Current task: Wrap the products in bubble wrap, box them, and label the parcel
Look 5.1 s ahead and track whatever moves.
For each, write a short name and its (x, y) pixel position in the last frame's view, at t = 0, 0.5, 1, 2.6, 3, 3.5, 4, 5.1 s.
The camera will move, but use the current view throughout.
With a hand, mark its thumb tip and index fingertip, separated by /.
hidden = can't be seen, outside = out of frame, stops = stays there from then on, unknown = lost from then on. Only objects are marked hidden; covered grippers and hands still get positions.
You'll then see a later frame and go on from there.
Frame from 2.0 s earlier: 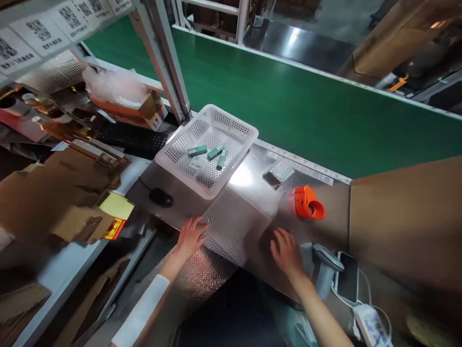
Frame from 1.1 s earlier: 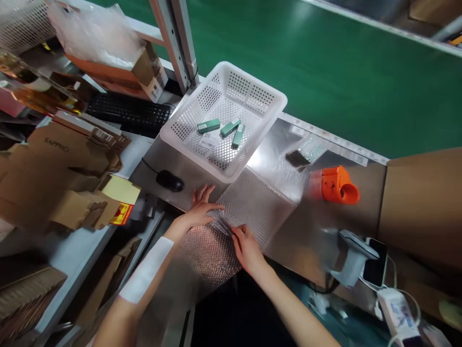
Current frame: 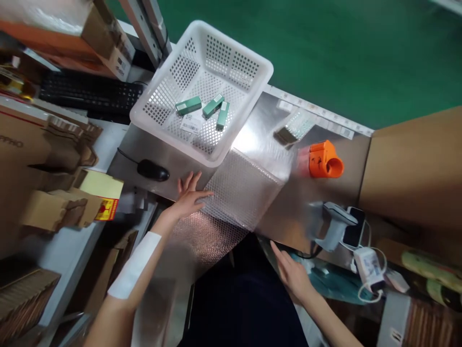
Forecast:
long bubble wrap sheet: (193, 246) (182, 270) (143, 308) outside hidden hidden hidden hidden
cut bubble wrap piece: (235, 193) (234, 187) (239, 185) (240, 185) (236, 189) (239, 189) (251, 192) (254, 180)
black utility knife: (270, 246) (245, 207) (247, 205) (245, 215) (290, 241) (353, 305) (299, 198) (274, 205)
small green product box: (223, 116) (223, 116) (223, 116) (223, 116) (223, 116) (223, 116) (223, 116) (234, 111)
left hand: (200, 203)/(212, 195) (200, 208)/(201, 210) (181, 283)/(183, 268) (187, 239)/(189, 223) (219, 215)/(234, 197) (230, 176)/(228, 160) (240, 172)/(239, 168) (234, 118)/(230, 114)
right hand: (278, 258)/(266, 241) (241, 217)/(239, 207) (244, 212)/(242, 203) (246, 225)/(241, 220) (280, 247)/(273, 246) (350, 294)/(337, 289) (286, 196)/(290, 186) (274, 217)/(267, 204)

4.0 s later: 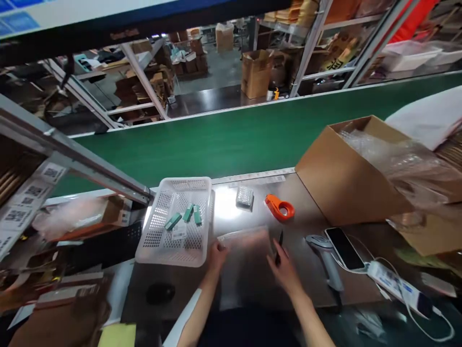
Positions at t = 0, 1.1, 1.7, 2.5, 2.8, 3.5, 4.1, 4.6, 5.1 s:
cut bubble wrap piece: (242, 265) (241, 250) (241, 248) (246, 253) (241, 251) (238, 247) (236, 248) (232, 256) (234, 268)
black utility knife: (279, 248) (272, 264) (258, 233) (229, 222) (248, 217) (235, 239) (236, 242) (273, 316) (287, 245)
small green product box: (197, 214) (202, 209) (233, 229) (226, 233) (226, 233) (224, 233) (224, 233) (224, 232) (243, 230)
left hand: (227, 249)/(225, 246) (202, 215)/(200, 212) (231, 245)/(235, 234) (245, 270)/(251, 254) (233, 255)/(240, 247) (226, 233)/(236, 228) (225, 233)/(235, 226) (224, 231)/(234, 225) (232, 269)/(234, 252)
right hand: (268, 253)/(269, 239) (278, 278)/(266, 266) (257, 244)/(252, 238) (233, 233)/(227, 228) (248, 233)/(244, 220) (238, 253)/(234, 235) (242, 264)/(237, 243) (277, 339)/(269, 310) (280, 249)/(284, 246)

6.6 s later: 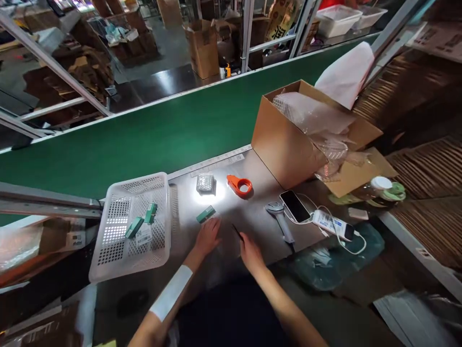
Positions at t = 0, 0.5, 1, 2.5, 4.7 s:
cut bubble wrap piece: (219, 241) (219, 241) (218, 240) (216, 247) (226, 250)
narrow bubble wrap strip: hidden hidden (229, 245) (235, 232) hidden
black utility knife: (238, 233) (226, 224) (228, 230) (247, 217) (242, 220)
left hand: (219, 238)/(220, 222) (219, 240)/(222, 223) (219, 241)/(222, 223) (220, 256)/(217, 230) (218, 279)/(227, 276)
right hand: (242, 242)/(238, 234) (231, 236)/(226, 225) (237, 246)/(230, 232) (251, 222)/(250, 221) (238, 226)/(235, 224)

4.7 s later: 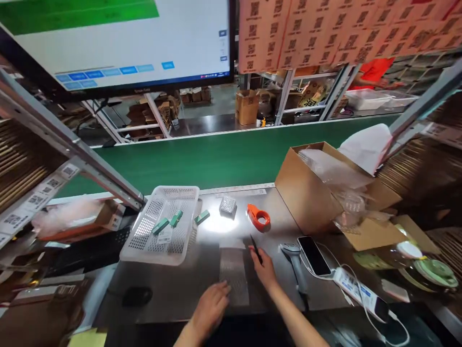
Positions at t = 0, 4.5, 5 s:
black utility knife: (256, 248) (246, 238) (246, 238)
small green product box: (202, 217) (199, 217) (209, 233)
right hand: (251, 251)/(248, 250) (206, 218)/(203, 218) (215, 237)/(212, 235)

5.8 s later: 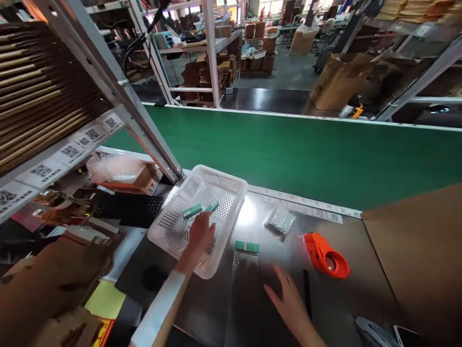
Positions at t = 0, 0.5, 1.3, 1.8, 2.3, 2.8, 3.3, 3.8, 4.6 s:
small green product box: (211, 208) (215, 217) (243, 260) (243, 256) (246, 256) (246, 256) (246, 256) (246, 256) (244, 251)
small green product box: (192, 211) (192, 211) (192, 211) (192, 211) (192, 211) (197, 210) (246, 250) (242, 251) (242, 248)
left hand: (211, 226)/(212, 219) (216, 224)/(213, 217) (237, 264)/(235, 258) (235, 261)/(231, 251) (237, 264)/(236, 248) (194, 214)/(194, 210) (244, 256)/(251, 251) (238, 261)/(235, 233) (251, 277)/(256, 258)
right hand: (266, 283)/(267, 264) (272, 284)/(267, 269) (262, 278)/(250, 261) (254, 266)/(254, 251) (256, 269)/(259, 253) (273, 307)/(272, 291) (278, 299)/(275, 283) (262, 272)/(261, 248) unknown

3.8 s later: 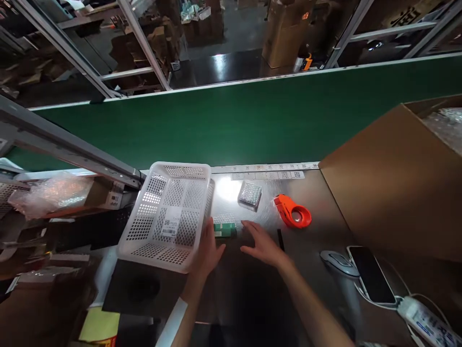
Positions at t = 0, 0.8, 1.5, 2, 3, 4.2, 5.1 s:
cut bubble wrap piece: (226, 270) (229, 265) (227, 277) (225, 279) (220, 300) (223, 292) (223, 277)
small green product box: (226, 226) (224, 232) (223, 239) (226, 238) (224, 265) (227, 262) (230, 245)
small green product box: (229, 233) (226, 229) (224, 244) (229, 243) (225, 269) (228, 265) (232, 249)
small green product box: (222, 230) (223, 227) (223, 248) (226, 244) (223, 272) (227, 269) (231, 253)
left hand: (220, 241)/(211, 217) (235, 249)/(236, 232) (244, 270)/(240, 251) (243, 272)/(233, 254) (219, 279)/(224, 256) (237, 320)/(238, 304) (237, 317)/(238, 295)

